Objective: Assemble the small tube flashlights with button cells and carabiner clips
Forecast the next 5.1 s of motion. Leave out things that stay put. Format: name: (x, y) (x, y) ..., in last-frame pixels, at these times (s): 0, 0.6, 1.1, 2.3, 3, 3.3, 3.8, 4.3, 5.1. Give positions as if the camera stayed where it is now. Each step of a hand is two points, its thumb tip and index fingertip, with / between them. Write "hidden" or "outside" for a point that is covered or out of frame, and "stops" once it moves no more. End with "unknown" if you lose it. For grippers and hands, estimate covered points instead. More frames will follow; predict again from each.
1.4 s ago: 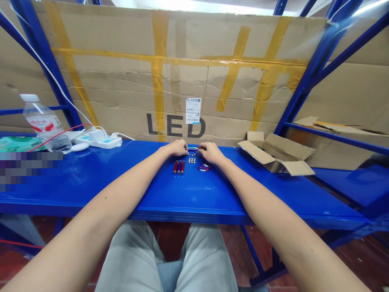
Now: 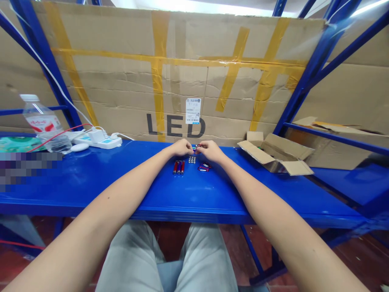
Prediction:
red carabiner with end cap: (199, 146) (203, 147) (202, 148) (196, 147) (195, 147) (196, 147) (212, 161) (210, 164) (208, 164)
left hand: (193, 153)/(192, 155) (170, 161)/(169, 158) (172, 165)/(173, 162) (196, 146)/(196, 145) (194, 144)/(194, 144) (194, 144)/(194, 144) (173, 151)/(172, 150) (172, 159)/(172, 158) (171, 158)/(173, 159)
right hand: (198, 149)/(197, 152) (202, 149)/(199, 149) (200, 152)/(198, 152) (193, 144)/(200, 142) (197, 145)/(197, 147) (196, 146)/(194, 146) (212, 162)/(214, 163) (214, 162)/(211, 162) (213, 156)/(208, 156)

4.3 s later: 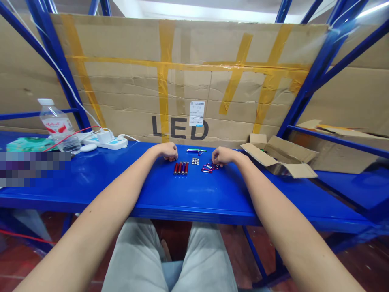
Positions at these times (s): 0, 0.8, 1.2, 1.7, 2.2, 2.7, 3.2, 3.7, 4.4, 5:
left hand: (176, 160)/(176, 159) (175, 159)/(177, 160) (189, 151)/(194, 150) (194, 150)/(197, 149) (193, 154)/(194, 154) (196, 147)/(198, 147) (198, 146)/(197, 149) (191, 155)/(192, 156) (190, 153)/(193, 152) (184, 154)/(185, 154)
right hand: (217, 164)/(214, 164) (216, 157)/(212, 157) (205, 152)/(199, 153) (202, 155)/(200, 155) (203, 156)/(199, 153) (201, 149)/(201, 147) (201, 149)/(200, 150) (204, 150)/(205, 151) (202, 152)/(196, 153) (201, 152)/(196, 153)

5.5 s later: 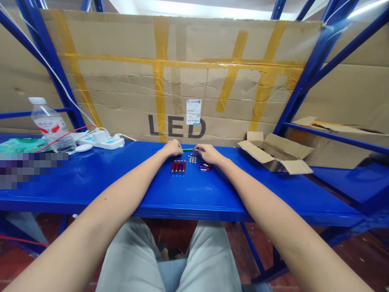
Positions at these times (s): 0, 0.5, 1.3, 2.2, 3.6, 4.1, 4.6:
left hand: (181, 154)/(181, 154) (189, 155)/(187, 155) (193, 155)/(192, 154) (176, 153)/(177, 150) (170, 167)/(170, 164) (182, 151)/(181, 148) (191, 147)/(193, 146)

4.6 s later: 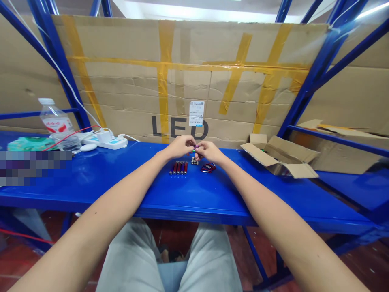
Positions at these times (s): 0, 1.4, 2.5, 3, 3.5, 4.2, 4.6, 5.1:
blue carabiner with end cap: (197, 147) (197, 144) (212, 156) (217, 161) (215, 164) stops
left hand: (194, 149)/(195, 147) (196, 143)/(196, 142) (181, 145)/(184, 144) (171, 157)/(173, 157) (171, 157)/(172, 159) (172, 159)/(174, 162) (185, 149)/(187, 149) (188, 151)/(187, 151)
right hand: (193, 149)/(196, 148) (198, 146)/(201, 144) (213, 155)/(211, 155) (220, 162)/(217, 160) (221, 164)/(217, 164) (221, 161)/(216, 161) (216, 153)/(211, 153) (207, 151)/(203, 149)

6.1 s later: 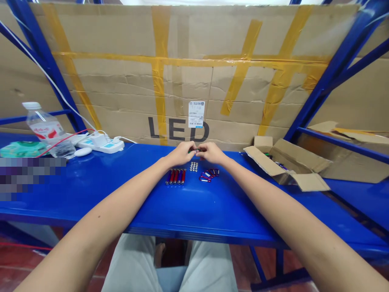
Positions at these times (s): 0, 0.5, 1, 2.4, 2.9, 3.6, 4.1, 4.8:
green flashlight tube: (193, 150) hidden hidden hidden hidden (159, 171) (163, 177) (160, 181)
green carabiner with end cap: (201, 150) (204, 154) (209, 156) (200, 155) (203, 154) (208, 153) (206, 154) (194, 156)
left hand: (195, 152)/(195, 152) (196, 153)/(196, 154) (191, 158)/(194, 161) (194, 157)/(195, 159) (193, 158)/(195, 159) (164, 169)/(164, 169) (168, 176)/(166, 173) (189, 157)/(191, 157)
right hand: (196, 154)/(198, 156) (200, 155)/(202, 159) (205, 157)/(207, 160) (198, 155)/(199, 159) (199, 153)/(201, 158) (203, 153)/(207, 158) (202, 155)/(205, 160) (190, 159)/(192, 160)

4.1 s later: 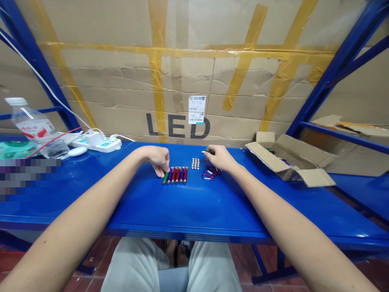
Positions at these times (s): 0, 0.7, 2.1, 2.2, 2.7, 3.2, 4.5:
green carabiner with end cap: (208, 151) (196, 153) (199, 149) (202, 149) (229, 166) (227, 168) (222, 168)
left hand: (170, 175)/(167, 172) (191, 154)/(193, 154) (195, 157)/(199, 159) (195, 157)/(199, 157) (172, 151)/(173, 151) (170, 157)/(171, 157) (167, 167)/(167, 169)
right hand: (204, 152)/(207, 157) (193, 157)/(194, 158) (199, 153)/(196, 150) (201, 151)/(199, 147) (228, 165)/(230, 171) (230, 167)/(226, 167) (229, 164)/(222, 163)

